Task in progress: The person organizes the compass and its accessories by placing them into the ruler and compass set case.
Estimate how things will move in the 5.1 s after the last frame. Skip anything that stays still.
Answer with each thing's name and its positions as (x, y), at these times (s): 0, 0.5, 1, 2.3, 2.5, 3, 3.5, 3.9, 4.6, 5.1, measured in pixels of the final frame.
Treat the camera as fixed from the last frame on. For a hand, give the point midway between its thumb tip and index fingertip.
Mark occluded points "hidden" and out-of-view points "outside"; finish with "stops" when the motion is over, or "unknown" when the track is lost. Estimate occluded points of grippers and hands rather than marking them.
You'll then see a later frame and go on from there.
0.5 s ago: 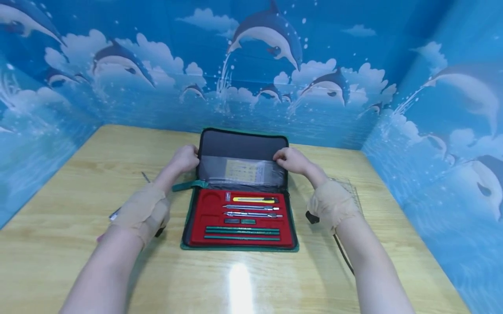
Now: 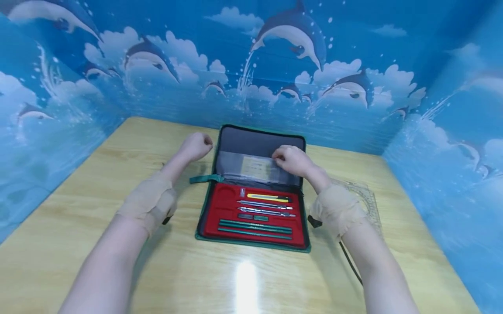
small thin metal compass attachment: (167, 169) (167, 169) (167, 171) (201, 151) (209, 148) (228, 152) (249, 157) (259, 164) (286, 205) (287, 216)
left hand: (210, 144) (159, 157) (162, 172) (194, 151) (203, 149) (222, 152) (242, 158) (253, 165) (277, 205) (277, 217)
right hand: (272, 159) (215, 165) (182, 173) (203, 152) (211, 150) (231, 155) (251, 159) (263, 166) (290, 206) (291, 220)

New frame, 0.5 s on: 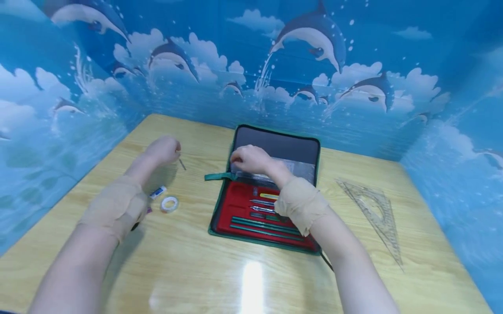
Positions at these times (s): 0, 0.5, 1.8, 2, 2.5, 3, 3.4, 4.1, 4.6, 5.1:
small thin metal compass attachment: (182, 164) (184, 167) (217, 149) (226, 146) (244, 151) (264, 157) (274, 164) (299, 206) (300, 217) (299, 221)
left hand: (177, 154) (179, 168) (211, 149) (220, 147) (238, 151) (257, 157) (269, 164) (291, 205) (290, 217) (290, 219)
right hand: (231, 163) (198, 170) (219, 150) (227, 148) (247, 154) (266, 159) (278, 166) (304, 207) (304, 221) (304, 222)

